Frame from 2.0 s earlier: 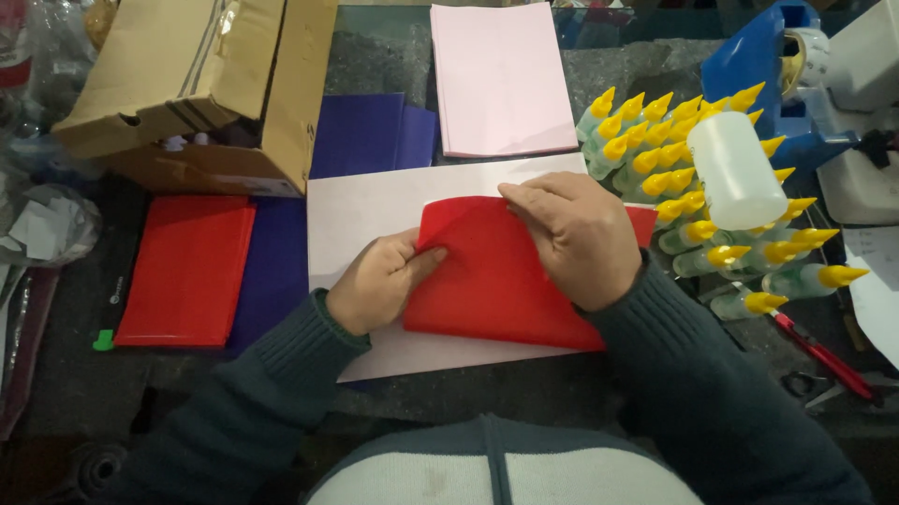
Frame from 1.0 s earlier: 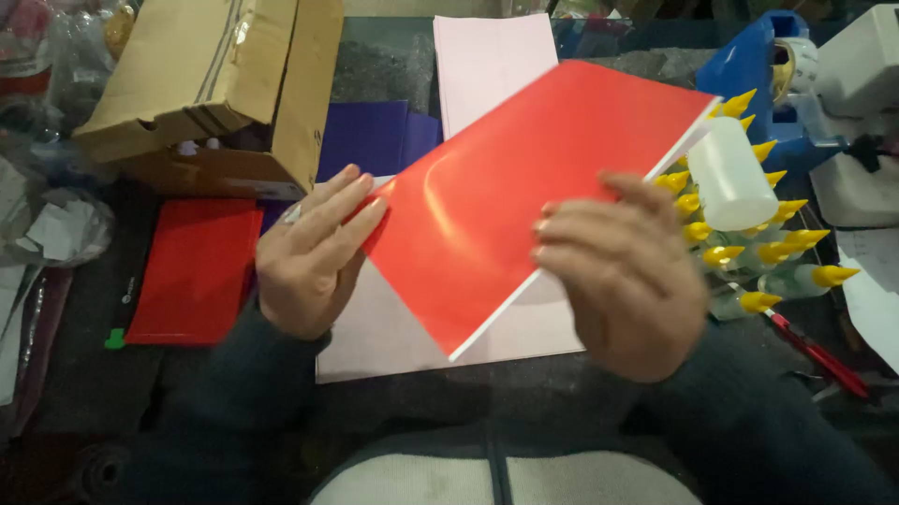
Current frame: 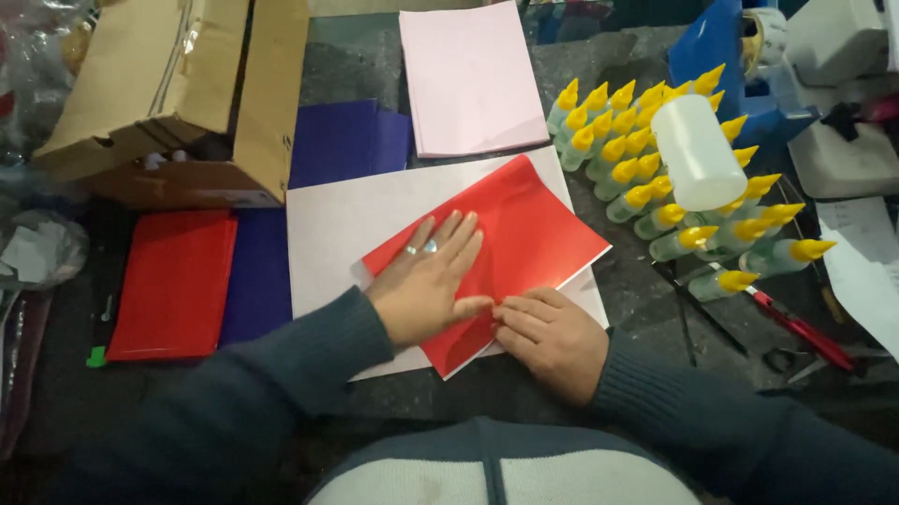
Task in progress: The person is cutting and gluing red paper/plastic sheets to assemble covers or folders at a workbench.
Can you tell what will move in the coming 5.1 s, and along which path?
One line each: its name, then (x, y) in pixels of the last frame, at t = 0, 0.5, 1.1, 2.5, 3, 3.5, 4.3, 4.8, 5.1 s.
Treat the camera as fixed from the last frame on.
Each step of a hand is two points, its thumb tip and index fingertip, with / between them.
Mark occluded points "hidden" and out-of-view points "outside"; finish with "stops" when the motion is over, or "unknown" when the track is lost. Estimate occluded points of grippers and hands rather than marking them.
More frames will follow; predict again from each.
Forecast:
red paper sheet with white back: (492, 260) (496, 263) (494, 259) (479, 279) (473, 289) (444, 274) (447, 293) (462, 301) (446, 281)
left hand: (491, 305)/(477, 231) (516, 241)/(499, 170) (478, 288)/(465, 211) (440, 243)/(441, 238) (412, 236)/(414, 231) (378, 219)/(378, 215) (403, 236)/(406, 231) (419, 248)/(424, 242) (391, 236)/(393, 231)
right hand: (516, 349)/(499, 326) (517, 349)/(501, 326) (513, 347)/(497, 323) (501, 254)/(492, 227) (511, 230)/(506, 221) (553, 184)/(558, 179) (512, 214)/(508, 202) (482, 243)/(467, 220) (516, 211)/(505, 183)

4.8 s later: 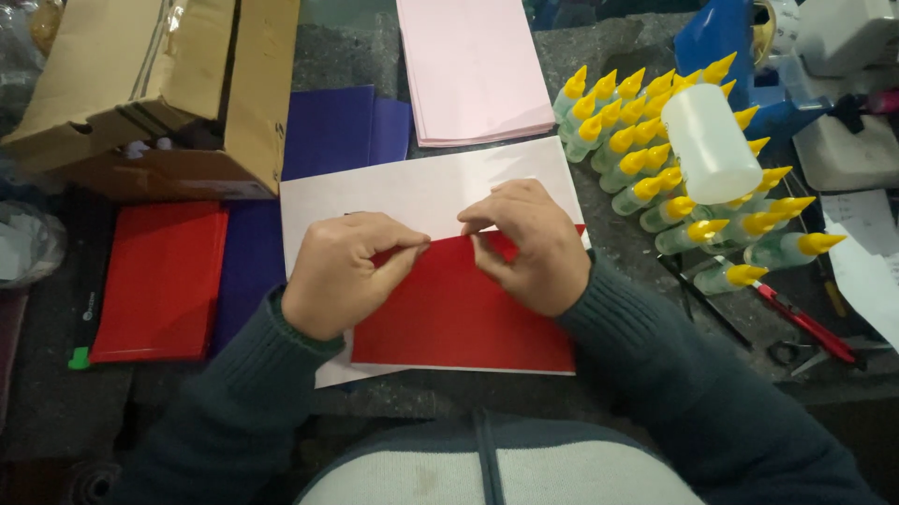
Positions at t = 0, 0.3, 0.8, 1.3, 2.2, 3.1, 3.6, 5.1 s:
red paper sheet with white back: (461, 302) (445, 281) (434, 261) (455, 206) (475, 224) (447, 272) (442, 249) (431, 250)
left hand: (416, 247)/(422, 241) (387, 235)/(389, 230) (356, 215)/(358, 209) (387, 222)/(373, 188) (435, 291)/(453, 247) (403, 350)/(440, 313) (402, 358)/(454, 323) (431, 394)/(455, 323)
right hand: (481, 241)/(466, 218) (515, 207)/(504, 179) (534, 191)/(522, 159) (548, 167)/(545, 161) (504, 269)/(489, 254) (518, 304)/(510, 293) (498, 294)/(521, 285) (542, 227)/(541, 222)

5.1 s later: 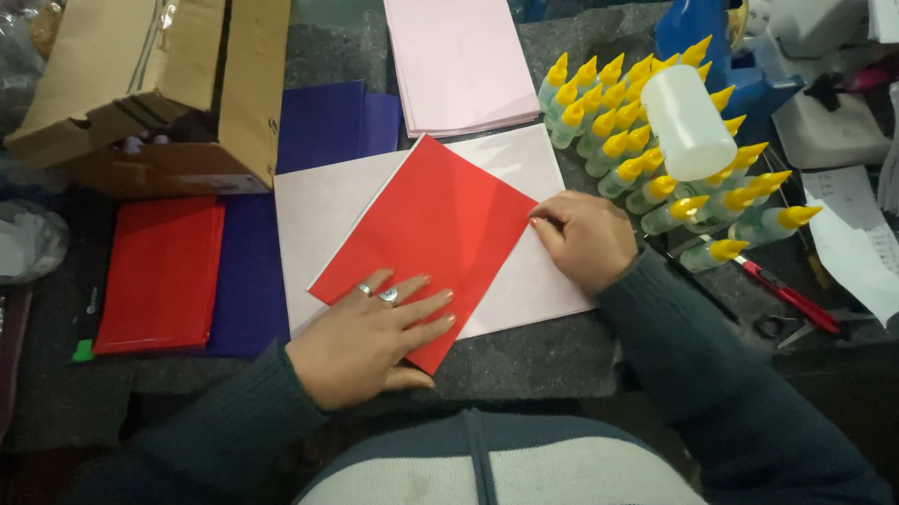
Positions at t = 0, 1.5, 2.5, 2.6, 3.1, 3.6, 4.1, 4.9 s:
red paper sheet with white back: (428, 245) (419, 243) (427, 250) (425, 249) (435, 225) (419, 222) (411, 253) (426, 268)
red utility knife: (784, 292) (784, 292) (784, 292) (784, 292) (784, 292) (784, 292) (782, 291) (760, 283)
left hand: (430, 385)/(453, 316) (437, 363)/(445, 302) (379, 219)/(363, 199) (371, 211)/(365, 204) (360, 189)/(367, 196) (360, 187)/(369, 183) (389, 179)/(388, 176) (442, 200)/(439, 194)
right hand: (537, 221)/(536, 217) (512, 236)/(518, 219) (507, 221)/(521, 174) (510, 216)/(524, 166) (527, 191)/(533, 156) (535, 223)/(540, 180) (798, 308)/(808, 287) (774, 309)/(779, 286)

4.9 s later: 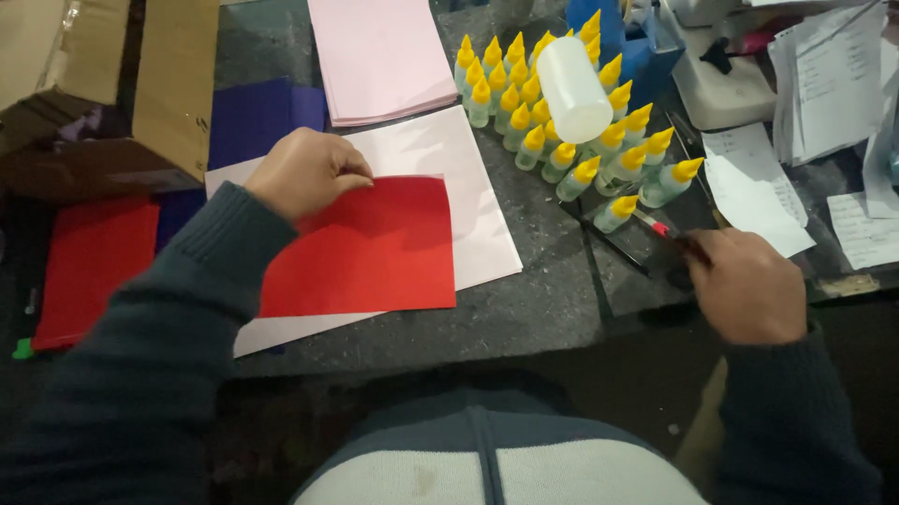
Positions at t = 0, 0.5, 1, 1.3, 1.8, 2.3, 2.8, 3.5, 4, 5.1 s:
red paper sheet with white back: (358, 250) (369, 258) (368, 260) (369, 264) (369, 264) (370, 266) (372, 260) (375, 250) (374, 239) (375, 239)
red utility knife: (674, 236) (675, 250) (513, 206) (507, 205) (507, 206) (506, 208) (497, 244) (518, 259) (517, 258) (504, 269)
left hand: (366, 181)/(365, 176) (371, 195)/(372, 188) (372, 199)/(383, 185) (370, 203)/(384, 189) (371, 205)/(383, 191) (370, 203)/(383, 192) (372, 189)/(380, 179) (396, 218)/(421, 195) (423, 257)/(458, 232) (421, 250)/(458, 231)
right hand: (692, 261)/(696, 239) (691, 277)/(702, 249) (538, 228)/(535, 210) (532, 226)/(529, 207) (533, 225)/(530, 206) (532, 226)/(529, 205) (524, 254)/(512, 235) (549, 267)/(535, 250) (546, 266)/(535, 250) (531, 279)/(517, 261)

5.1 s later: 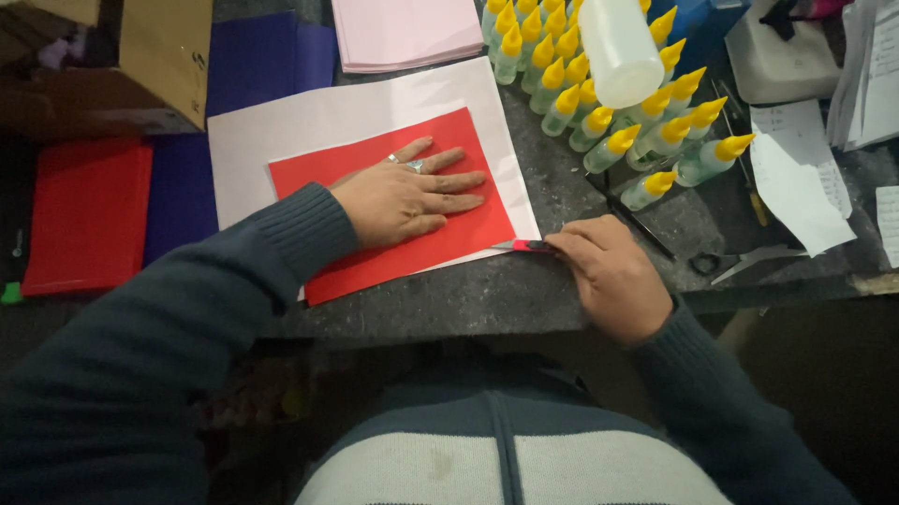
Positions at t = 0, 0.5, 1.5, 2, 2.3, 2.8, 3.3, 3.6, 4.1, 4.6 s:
red utility knife: (535, 245) (490, 266) (352, 313) (325, 320) (326, 326) (336, 338) (425, 316) (588, 221) (593, 238) (593, 238)
left hand: (443, 219)/(484, 201) (440, 226)/(482, 205) (435, 231)/(475, 211) (436, 230)/(473, 211) (436, 231)/(473, 211) (436, 233)/(475, 210) (436, 231)/(478, 203) (421, 256)/(435, 204) (405, 304)/(394, 246) (401, 300)/(392, 243)
right hand: (564, 258)/(551, 239) (526, 277)/(511, 258) (415, 324)/(393, 301) (391, 326)/(368, 307) (394, 332)/(372, 311) (398, 351)/(377, 331) (483, 326)/(469, 301) (604, 242)/(609, 223) (508, 257)/(525, 244) (497, 244)/(514, 242)

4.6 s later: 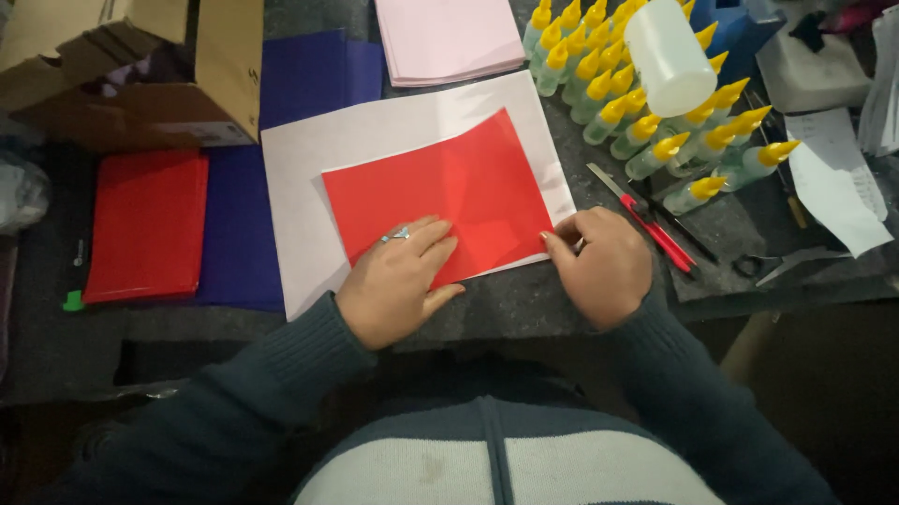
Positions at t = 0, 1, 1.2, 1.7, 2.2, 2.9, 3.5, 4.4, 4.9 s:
red paper sheet with white back: (438, 206) (453, 225) (458, 232) (462, 216) (467, 221) (478, 214) (468, 212) (480, 214) (472, 183)
left hand: (454, 291)/(446, 237) (356, 154)/(379, 170) (373, 199)/(352, 170) (426, 308)/(428, 272) (424, 212)/(413, 220) (440, 225)/(425, 186) (510, 312)/(493, 222) (476, 234)/(442, 174) (448, 143)/(441, 142)
right hand: (546, 239)/(562, 237) (540, 334)/(529, 318) (543, 314)/(531, 299) (544, 257)/(541, 242) (544, 222)/(552, 187) (539, 218)/(559, 190) (537, 219)/(555, 191) (550, 217)/(558, 190) (546, 211)/(561, 176)

